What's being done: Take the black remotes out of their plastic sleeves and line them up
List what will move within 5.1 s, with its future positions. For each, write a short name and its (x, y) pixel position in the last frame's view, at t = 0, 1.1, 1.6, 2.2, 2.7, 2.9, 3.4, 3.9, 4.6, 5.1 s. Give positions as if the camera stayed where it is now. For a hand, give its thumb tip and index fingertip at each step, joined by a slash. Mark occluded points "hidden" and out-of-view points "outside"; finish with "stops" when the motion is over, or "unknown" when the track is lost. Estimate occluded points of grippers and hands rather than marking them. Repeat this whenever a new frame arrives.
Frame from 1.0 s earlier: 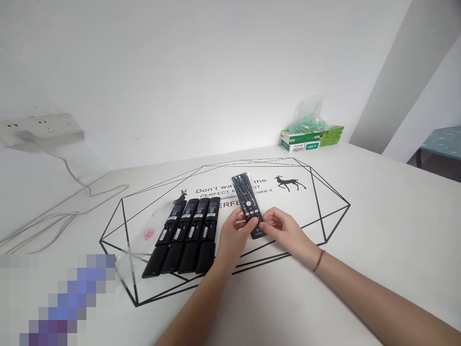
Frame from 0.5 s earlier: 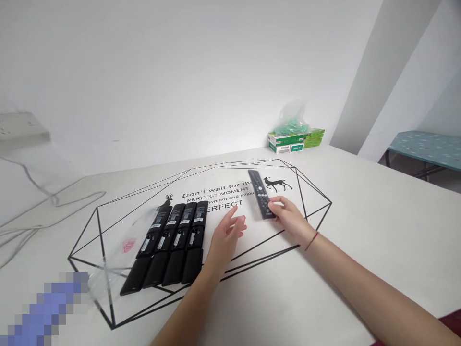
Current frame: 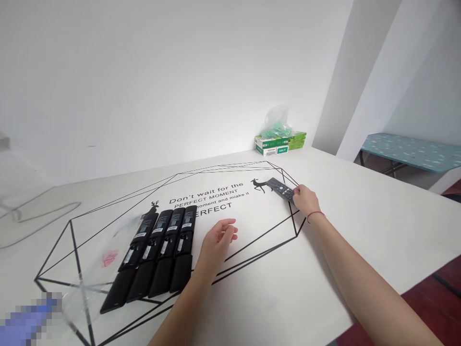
black remote control: (187, 230) (187, 230) (187, 230) (194, 238) (194, 221) (186, 218) (186, 220) (198, 220) (204, 221) (202, 222)
black battery cover: (181, 273) (181, 273) (180, 280) (205, 286) (217, 271) (226, 262) (226, 250) (223, 232) (221, 232) (219, 231)
left hand: (233, 227)/(235, 224) (237, 238)/(247, 236) (167, 216)/(178, 210) (202, 235)/(196, 230) (199, 219)/(194, 215) (193, 214)/(182, 213) (183, 214)/(178, 212) (197, 213)/(190, 209) (204, 216)/(193, 210) (206, 217)/(194, 210)
right hand: (296, 196)/(292, 194) (277, 195)/(279, 188) (176, 300)/(167, 262) (204, 301)/(192, 275) (214, 289)/(210, 271) (223, 274)/(219, 263) (231, 257)/(222, 261) (227, 240)/(217, 232) (225, 241)/(209, 229) (224, 242)/(207, 227)

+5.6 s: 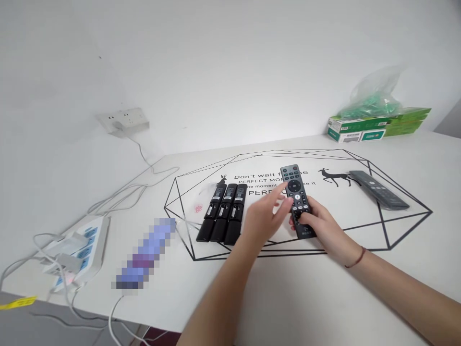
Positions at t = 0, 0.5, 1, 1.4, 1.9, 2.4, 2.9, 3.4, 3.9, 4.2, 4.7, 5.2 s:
black remote control: (298, 201) (292, 213) (298, 211) (305, 209) (298, 216) (304, 211) (310, 205) (311, 194) (329, 196) (322, 198) (300, 212) (297, 213)
clear plastic sleeve: hidden (188, 213) (220, 192) (243, 184) (236, 181) (247, 185) (259, 188) (251, 216) (252, 215) (259, 202) (243, 192) (245, 192)
left hand: (285, 198)/(281, 184) (198, 213)/(191, 210) (213, 185)/(213, 183) (240, 176)/(239, 177) (238, 176)/(234, 173) (241, 178)/(237, 174) (251, 179)/(249, 176) (242, 185)/(257, 185) (294, 217)/(293, 201) (267, 190)/(268, 185) (239, 181)/(239, 173) (240, 181)/(239, 174)
right hand: (297, 218)/(292, 206) (289, 222)/(288, 220) (292, 220)/(293, 218) (297, 217)/(299, 217) (291, 225)/(295, 225) (291, 216)/(293, 215) (293, 216)/(301, 213) (302, 211)/(309, 202) (308, 199)/(318, 201) (300, 205)/(311, 205) (296, 213)/(298, 217) (293, 218)/(296, 221)

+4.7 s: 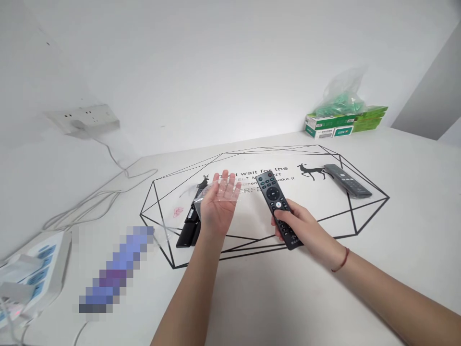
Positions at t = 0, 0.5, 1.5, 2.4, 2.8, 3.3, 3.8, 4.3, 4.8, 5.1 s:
black remote control: (279, 209) (276, 209) (269, 220) (252, 208) (251, 192) (270, 188) (246, 189) (248, 196) (254, 198) (255, 200)
clear plastic sleeve: (223, 193) (225, 193) (225, 192) (244, 196) (251, 192) (270, 188) (248, 192) (250, 195) (254, 198) (255, 199)
left hand: (218, 182)/(218, 173) (219, 182)/(218, 175) (232, 184)/(222, 172) (241, 187)/(248, 185) (258, 190)/(260, 188) (288, 211)/(295, 212) (251, 187)/(253, 186) (260, 194)/(254, 185) (268, 202)/(265, 191) (268, 204)/(265, 188)
right hand: (274, 210)/(277, 214) (272, 215)/(275, 218) (270, 226)/(268, 225) (276, 240)/(266, 210) (274, 217)/(271, 193) (286, 215)/(269, 194) (282, 211)/(268, 197) (280, 206)/(282, 183) (285, 198)/(288, 183) (286, 201)/(285, 190)

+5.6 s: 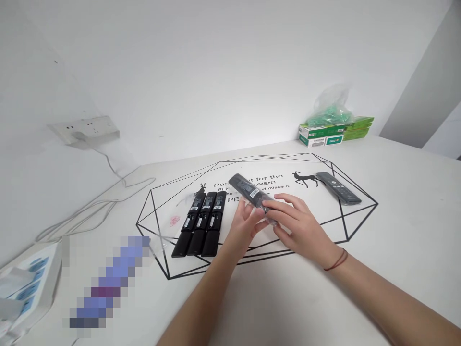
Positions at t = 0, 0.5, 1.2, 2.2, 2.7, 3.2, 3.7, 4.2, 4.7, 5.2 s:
black remote control: (254, 197) (257, 198) (257, 200) (250, 198) (252, 199) (254, 198) (261, 201) (270, 208) (275, 206) (262, 203)
clear plastic sleeve: (254, 197) (257, 198) (257, 200) (250, 198) (252, 199) (254, 198) (261, 201) (270, 208) (275, 206) (262, 203)
left hand: (261, 207)/(257, 190) (267, 213)/(259, 190) (268, 217)/(259, 191) (268, 216)/(255, 193) (269, 217)/(252, 191) (271, 219)/(249, 190) (270, 222)/(260, 194) (285, 229)/(279, 203) (288, 229)/(280, 201) (269, 210)/(264, 198)
right hand: (278, 221)/(264, 218) (280, 210)/(276, 203) (278, 213)/(271, 207) (276, 216)/(277, 218) (277, 216)/(273, 219) (275, 220)/(269, 219) (279, 215)/(278, 219) (277, 217)/(275, 221) (276, 217)/(286, 212) (272, 215)/(273, 212)

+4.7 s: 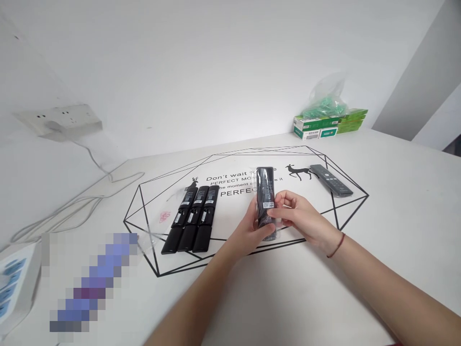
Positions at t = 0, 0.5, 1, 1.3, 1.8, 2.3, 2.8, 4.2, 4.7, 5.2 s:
black remote control: (266, 201) (253, 197) (258, 194) (259, 194) (252, 196) (272, 179) (351, 173) (346, 180) stops
clear plastic sleeve: (266, 201) (253, 197) (258, 194) (259, 194) (252, 196) (272, 179) (351, 173) (346, 180) stops
black remote control: (209, 206) (209, 206) (209, 206) (209, 206) (209, 206) (209, 206) (209, 206) (209, 206) (225, 217) (228, 217)
black battery cover: (202, 238) (202, 238) (202, 238) (202, 238) (202, 238) (202, 238) (202, 238) (207, 241) (234, 256) (252, 247)
left hand: (280, 224)/(273, 195) (261, 204)/(256, 192) (260, 203)/(247, 187) (259, 202)/(264, 199) (260, 203)/(262, 196) (249, 197)/(246, 187) (253, 200)/(254, 196) (195, 189)/(203, 187) (230, 209)/(219, 204) (231, 210)/(220, 209)
right hand: (268, 211)/(279, 205) (264, 209)/(266, 206) (262, 209)/(267, 206) (266, 212)/(267, 203) (264, 208)/(262, 202) (284, 182)/(278, 186) (359, 174)/(364, 173) (205, 256)/(211, 236) (236, 267)/(231, 247) (248, 256)/(257, 247)

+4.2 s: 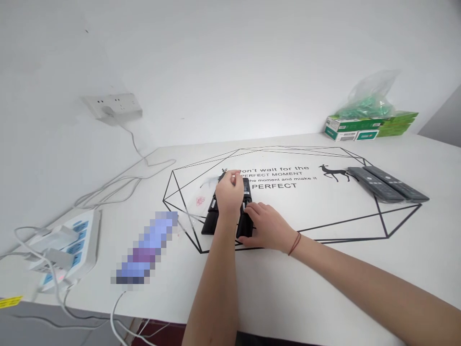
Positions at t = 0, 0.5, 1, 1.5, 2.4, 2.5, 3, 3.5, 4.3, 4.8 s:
black remote control: (246, 195) (258, 207) (259, 207) (262, 198) (273, 187) (277, 187) (278, 187) (275, 193) (280, 194) (281, 194)
black battery cover: (244, 226) (274, 243) (292, 237) (292, 230) (300, 201) (299, 199) (299, 199) (289, 208) stops
left hand: (237, 175)/(242, 175) (264, 199)/(251, 194) (265, 201)/(252, 199) (268, 201)/(263, 195) (273, 178)/(267, 173) (275, 178)/(270, 173) (280, 181)/(276, 175) (272, 182)/(286, 189) (280, 183)/(284, 188) (282, 183)/(285, 187)
right hand: (242, 239)/(247, 222) (275, 253)/(269, 235) (286, 246)/(295, 239) (300, 237)/(293, 232) (297, 208)/(295, 196) (297, 207)/(295, 194) (296, 205)/(293, 190) (284, 223)/(283, 196) (285, 226)/(286, 199) (285, 226)/(287, 200)

